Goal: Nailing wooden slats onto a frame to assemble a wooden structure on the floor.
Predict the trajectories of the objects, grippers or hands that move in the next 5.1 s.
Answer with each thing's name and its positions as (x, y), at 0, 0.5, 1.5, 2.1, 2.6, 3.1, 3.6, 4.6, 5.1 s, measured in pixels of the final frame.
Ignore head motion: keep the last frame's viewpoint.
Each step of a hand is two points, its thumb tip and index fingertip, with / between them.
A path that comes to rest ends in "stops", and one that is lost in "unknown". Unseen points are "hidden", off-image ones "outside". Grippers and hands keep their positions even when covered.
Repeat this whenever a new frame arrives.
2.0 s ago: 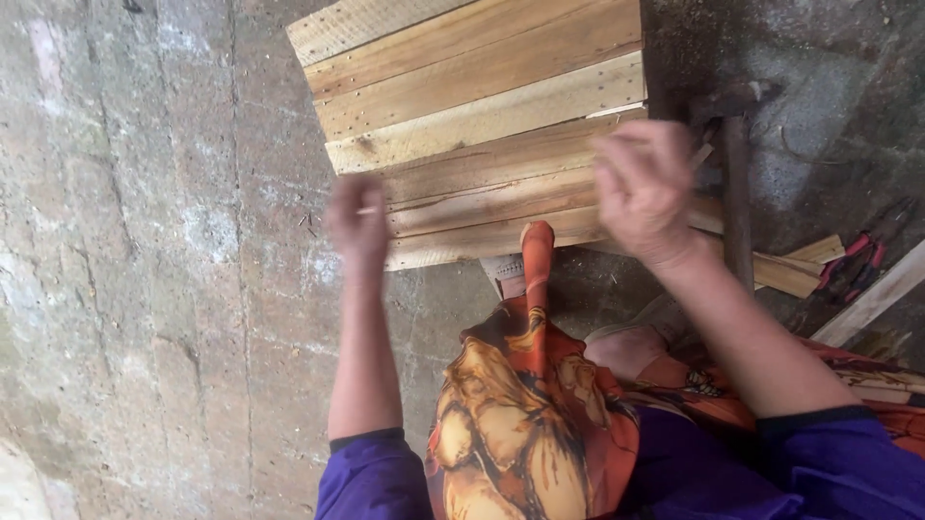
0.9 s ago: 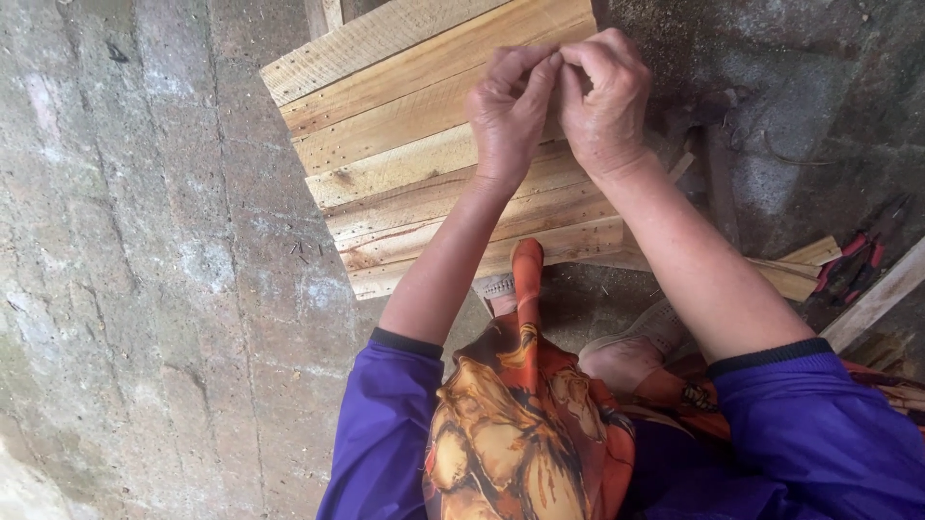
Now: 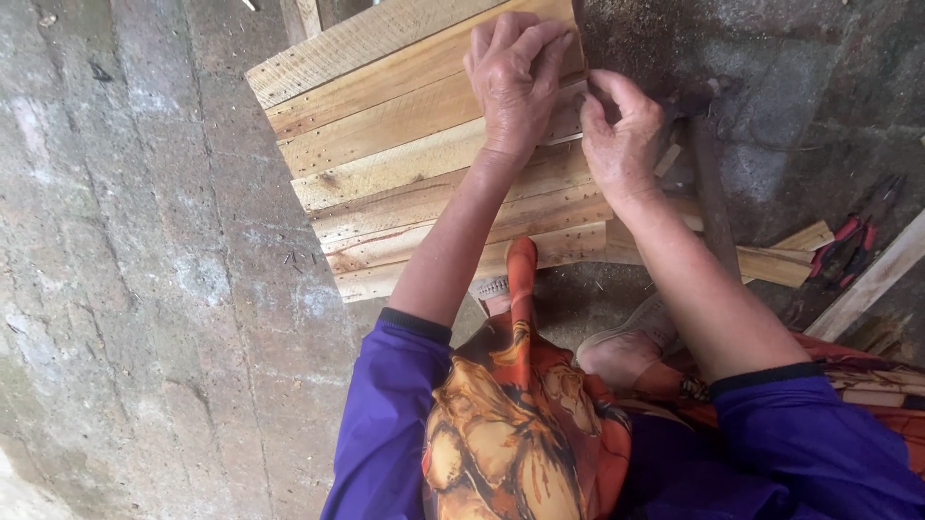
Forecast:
hammer with wooden handle: (704, 159) (704, 159) (704, 159) (704, 159) (704, 175) (647, 143) (629, 131) (614, 140) (616, 154)
left hand: (569, 37)/(565, 28) (569, 40)/(566, 32) (571, 41)/(569, 34) (568, 45)/(566, 41) (564, 50)/(562, 46) (559, 53)/(557, 44) (560, 56)/(558, 51) (533, 85)/(538, 66) (531, 85)/(534, 72)
right hand: (586, 103)/(586, 74) (584, 102)/(586, 73) (585, 103)/(585, 74) (686, 195)/(720, 163) (697, 205)/(706, 184) (654, 152)/(665, 112) (641, 131)/(648, 88) (638, 135)/(641, 91) (640, 131)/(641, 94)

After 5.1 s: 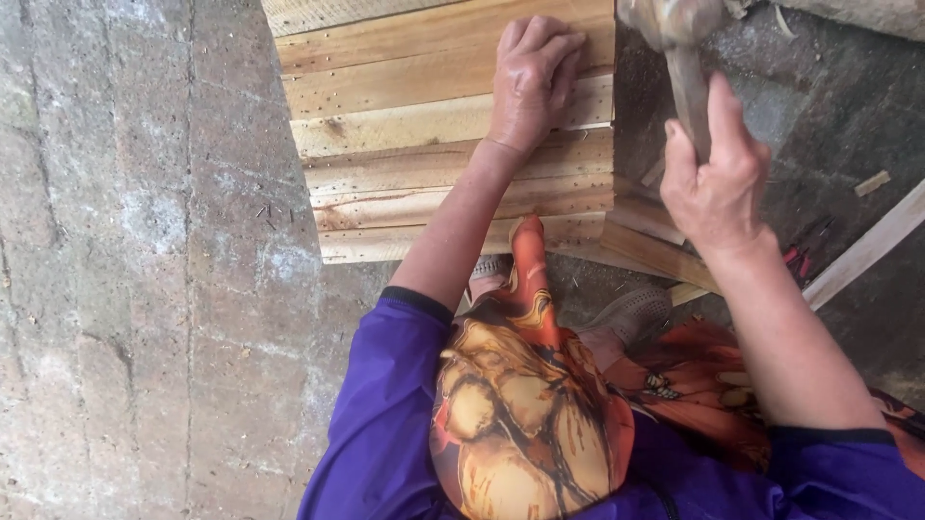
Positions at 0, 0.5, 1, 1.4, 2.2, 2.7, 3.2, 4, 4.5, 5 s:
hammer with wooden handle: (694, 110) (695, 110) (695, 117) (696, 112) (679, 107) (704, 151) (666, 123) (674, 115) (685, 138) (694, 131)
left hand: (574, 51)/(582, 38) (574, 48)/(576, 44) (573, 49)/(575, 45) (573, 49)/(575, 47) (573, 51)/(580, 42) (579, 43)/(577, 31) (604, 42)/(602, 34) (603, 32)/(594, 27) (541, 50)/(547, 33) (538, 50)/(542, 35)
right hand: (682, 112)/(697, 72) (689, 103)/(702, 61) (685, 113)/(702, 67) (687, 116)/(704, 64) (676, 97)/(674, 70) (690, 164)/(704, 120) (661, 148)/(673, 103) (670, 128)/(690, 79) (676, 144)/(696, 98) (685, 131)/(696, 88)

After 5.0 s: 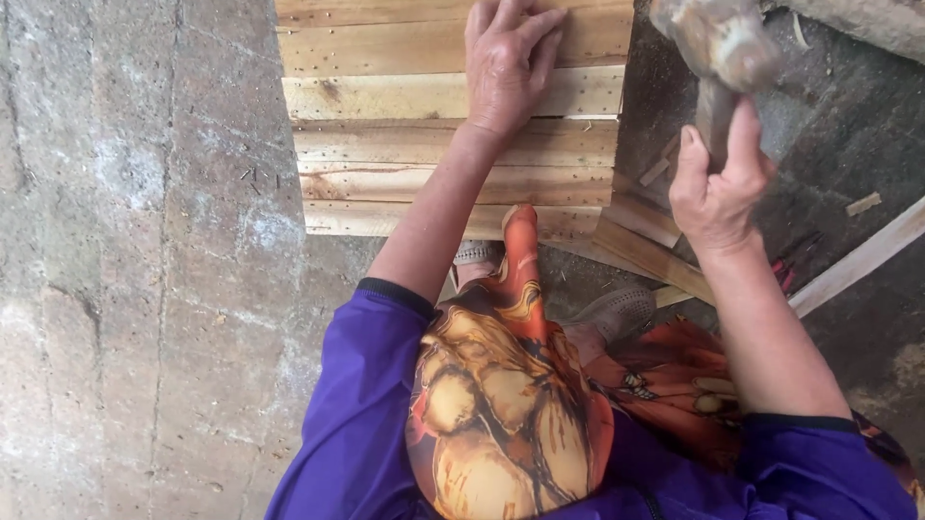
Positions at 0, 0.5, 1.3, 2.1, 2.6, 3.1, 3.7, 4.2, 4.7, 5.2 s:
hammer with wooden handle: (714, 127) (726, 134) (686, 124) (676, 113) (677, 99) (676, 105) (685, 111) (689, 101) (687, 94) (701, 129)
right hand: (695, 130)/(713, 87) (706, 131)/(732, 86) (676, 143)/(689, 107) (673, 120)/(681, 92) (662, 126)/(667, 116) (664, 131)/(664, 121) (672, 133)/(676, 127) (688, 106)/(702, 66) (684, 105)/(699, 71) (683, 133)/(693, 109)

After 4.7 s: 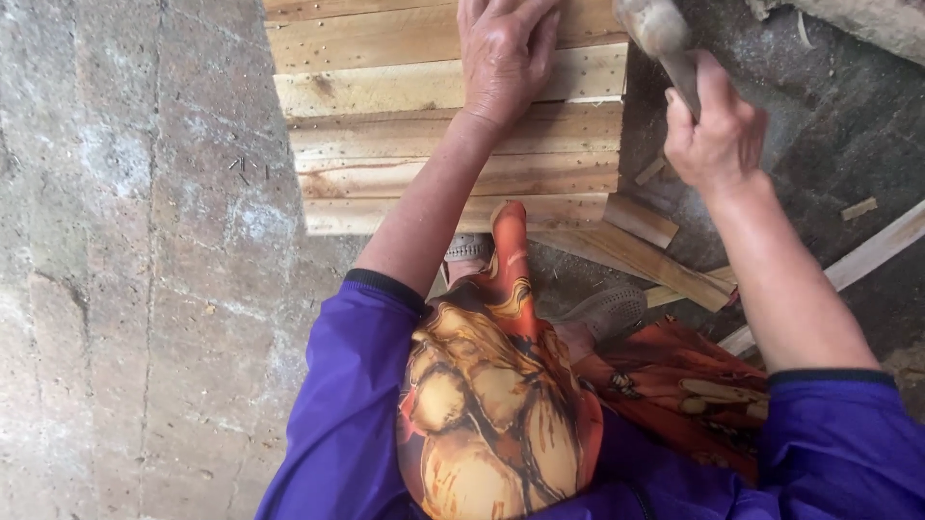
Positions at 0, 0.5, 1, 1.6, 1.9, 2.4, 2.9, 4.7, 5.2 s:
wooden slat panel on frame: (449, 77) (449, 77) (449, 77) (449, 77) (449, 77) (449, 77) (489, 82) (523, 81) (528, 124)
hammer with wooden handle: (687, 90) (701, 126) (696, 118) (715, 74) (726, 116) (696, 141) (715, 151) stops
left hand: (554, 23)/(562, 5) (556, 26)/(561, 6) (553, 24)/(563, 3) (555, 25)/(564, 6) (558, 26)/(563, 8) (326, 48)/(287, 24) (316, 69)/(292, 55) (353, 168)/(357, 147) (367, 164)/(333, 141)
right hand: (684, 102)/(699, 67) (683, 130)/(693, 105) (687, 103)/(702, 73) (698, 74)/(706, 89) (711, 131)/(706, 140) (689, 160)/(698, 158) (602, 133)/(607, 118) (837, 318)/(820, 297) (685, 194)/(696, 164)

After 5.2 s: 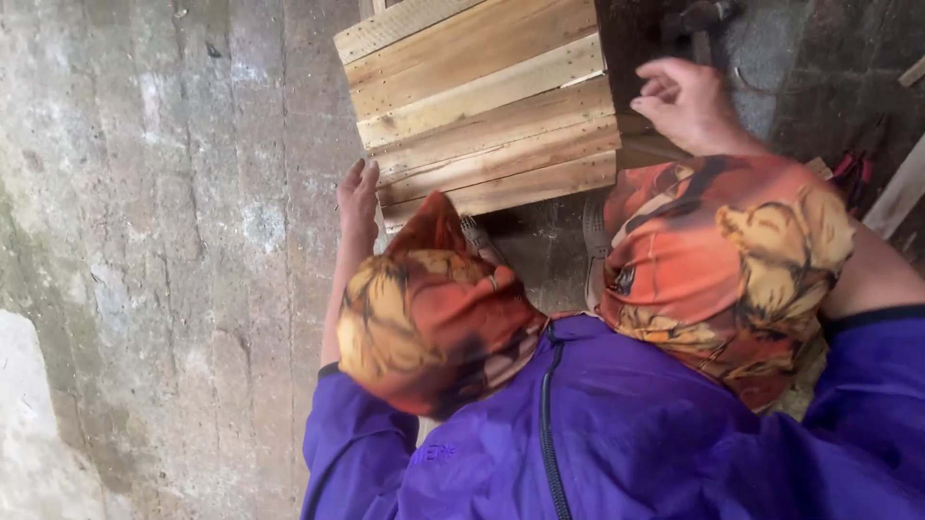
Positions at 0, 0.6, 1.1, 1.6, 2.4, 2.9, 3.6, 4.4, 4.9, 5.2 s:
wooden slat panel on frame: (480, 92) (490, 53) (491, 56) (490, 58) (488, 51) (467, 72) (496, 66) (498, 76) (503, 62) (504, 57)
thin pale wood splinter: (585, 78) (602, 74) (601, 87) (605, 98) (611, 91) (575, 128) (600, 69) (613, 56) (608, 61) (605, 62)
left hand: (377, 160)/(362, 157) (381, 109)/(374, 104) (383, 105)/(379, 97) (382, 102)/(383, 106) (377, 81)/(379, 92) (367, 76)/(351, 89) (395, 136)/(403, 147) (399, 127)/(390, 132) (408, 81)/(373, 48) (502, 38)/outside
right hand: (641, 104)/(640, 74) (614, 63)/(623, 55) (609, 74)/(611, 68) (613, 81)/(616, 75) (617, 72)/(618, 67) (586, 104)/(588, 105) (611, 47)/(613, 53) (620, 9)/(622, 28) (616, 16)/(613, 28) (610, 42)/(609, 37)

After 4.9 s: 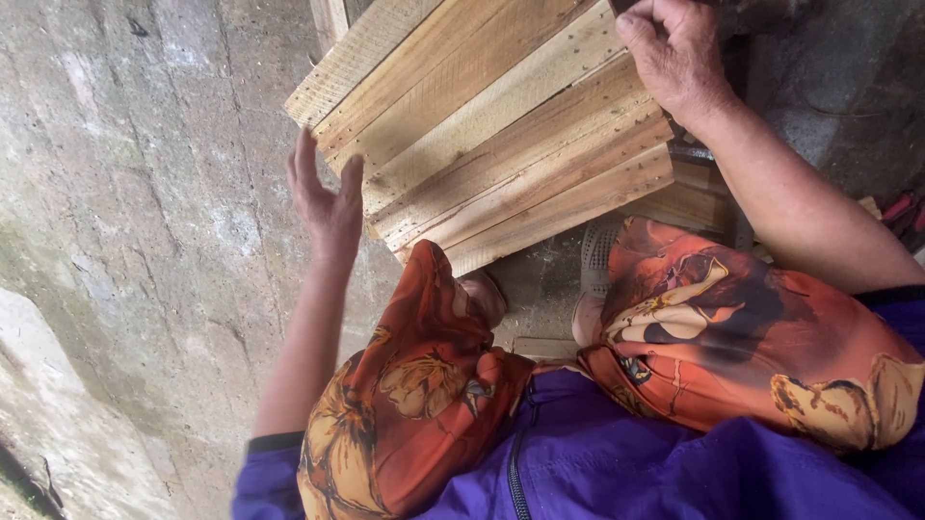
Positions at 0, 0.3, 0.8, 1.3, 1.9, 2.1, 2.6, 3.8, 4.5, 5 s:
thin pale wood splinter: (622, 48) (618, 46) (622, 49) (619, 47) (700, 39) hidden hidden hidden hidden hidden
left hand: (363, 154)/(312, 125) (471, 78)/(456, 16) (529, 66)/outside (535, 92)/outside (522, 82)/outside (495, 86)/(490, 11) (450, 95)/(446, 27) (514, 141)/(516, 62) (519, 146)/(513, 69) (515, 149)/(518, 66)
right hand: (625, 19)/(622, 34) (619, 53)/(617, 45) (628, 53)/(628, 48) (621, 58)/(628, 46) (705, 49)/(702, 34) (747, 67)/(747, 54) (725, 80)/(724, 66) (747, 75)/(738, 69) unknown

